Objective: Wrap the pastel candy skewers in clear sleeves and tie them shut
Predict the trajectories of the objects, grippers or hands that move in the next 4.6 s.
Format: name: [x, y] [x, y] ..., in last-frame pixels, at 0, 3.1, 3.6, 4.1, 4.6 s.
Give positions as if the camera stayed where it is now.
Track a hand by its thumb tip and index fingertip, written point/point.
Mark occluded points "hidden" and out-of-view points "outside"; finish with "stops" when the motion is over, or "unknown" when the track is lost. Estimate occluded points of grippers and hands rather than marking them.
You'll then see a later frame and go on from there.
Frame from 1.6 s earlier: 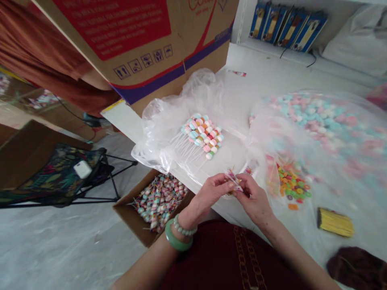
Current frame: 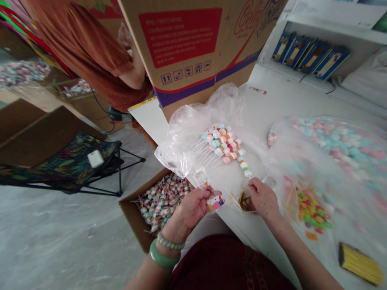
pastel candy skewer with green band: [244, 165] [232, 170] [237, 180] [231, 183] [233, 184]
clear printed candy sleeve: [210, 193] [219, 181] [205, 165] [204, 169] [208, 170]
left hand: [212, 195]/[214, 192] [212, 171]/[216, 170] [202, 161]/[205, 165] [202, 160]/[203, 161] [211, 165]/[211, 167]
right hand: [250, 186]/[248, 189] [242, 189]/[240, 189] [257, 205]/[253, 206] [253, 207]/[248, 206] [251, 206]/[248, 209]

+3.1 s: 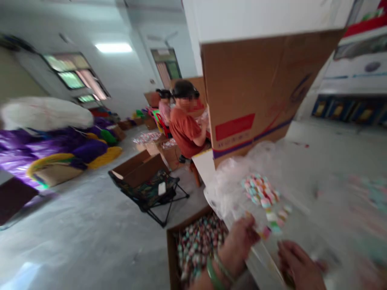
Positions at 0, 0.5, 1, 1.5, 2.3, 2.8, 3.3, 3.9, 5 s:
pastel candy skewer with green band: [273, 222] [278, 233] [272, 235] [274, 237] [271, 244] [272, 246] [273, 243] [275, 240] [280, 241]
clear printed candy sleeve: [259, 230] [246, 209] [245, 212] [248, 213] [248, 218] [248, 220] [248, 218] [244, 218] [254, 219]
left hand: [251, 214]/[255, 215] [243, 203]/[245, 207] [243, 202]/[244, 203] [250, 207]/[250, 210] [248, 213]/[249, 216] [248, 215]/[248, 218] [245, 213]/[246, 216] [242, 212]/[242, 215] [248, 213]/[256, 222]
right hand: [283, 244]/[283, 247] [302, 268]/[299, 271] [298, 270]/[292, 269] [295, 270]/[294, 276] [289, 273]/[293, 285] [289, 272]/[292, 283] [290, 270]/[291, 279] [292, 266]/[292, 274] [301, 273]/[298, 278]

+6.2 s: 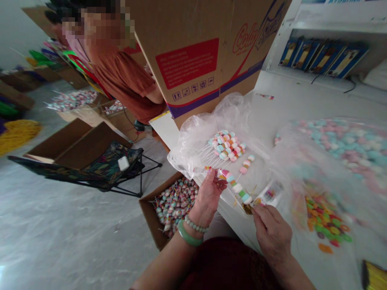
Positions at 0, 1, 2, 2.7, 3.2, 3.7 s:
pastel candy skewer with green band: [239, 189] [237, 192] [232, 189] [232, 190] [231, 186] [236, 186]
clear printed candy sleeve: [218, 173] [225, 179] [220, 176] [223, 179] [227, 181] [235, 184]
left hand: [214, 168]/[219, 172] [227, 175]/[235, 181] [222, 170]/[223, 171] [225, 176]/[228, 178] [231, 178]/[235, 183] [239, 183]/[242, 191]
right hand: [257, 212]/[252, 208] [249, 209]/[247, 212] [245, 205]/[243, 211] [243, 209]/[243, 211] [243, 205]/[241, 210] [241, 197]/[240, 203]

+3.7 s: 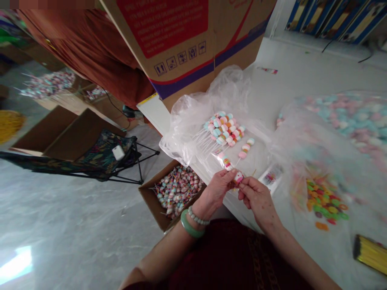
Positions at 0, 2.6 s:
pastel candy skewer with green band: [233, 172] [225, 236]
clear printed candy sleeve: [232, 170] [225, 236]
left hand: [236, 169]/[240, 177] [224, 245]/[217, 249]
right hand: [238, 183]/[237, 188] [253, 220]/[249, 212]

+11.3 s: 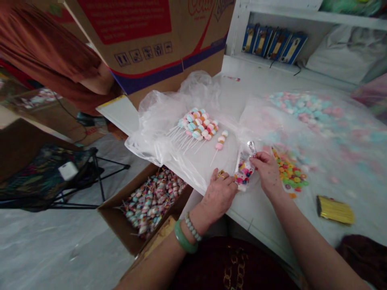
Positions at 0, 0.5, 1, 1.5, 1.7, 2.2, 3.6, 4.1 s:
pastel candy skewer with pink end: [222, 140] [222, 140] [219, 142] [223, 141] [221, 155] [216, 181] [214, 185] [212, 185]
clear printed candy sleeve: [248, 160] [216, 177] [167, 167] [162, 171] [161, 171] [178, 172] [195, 178] [201, 178]
left hand: [237, 189]/[237, 191] [223, 169]/[224, 175] [196, 167]/[197, 169] [186, 166]/[189, 170] [184, 160]/[187, 165] [179, 163]/[181, 163] [194, 165]/[195, 167] [202, 167]/[203, 169]
right hand: [249, 159]/[250, 161] [218, 183]/[220, 162] [209, 161]/[211, 170] [229, 155]/[227, 158] [234, 172]/[236, 178] [239, 203]/[236, 209] [234, 204]/[236, 211] [231, 207]/[232, 210]

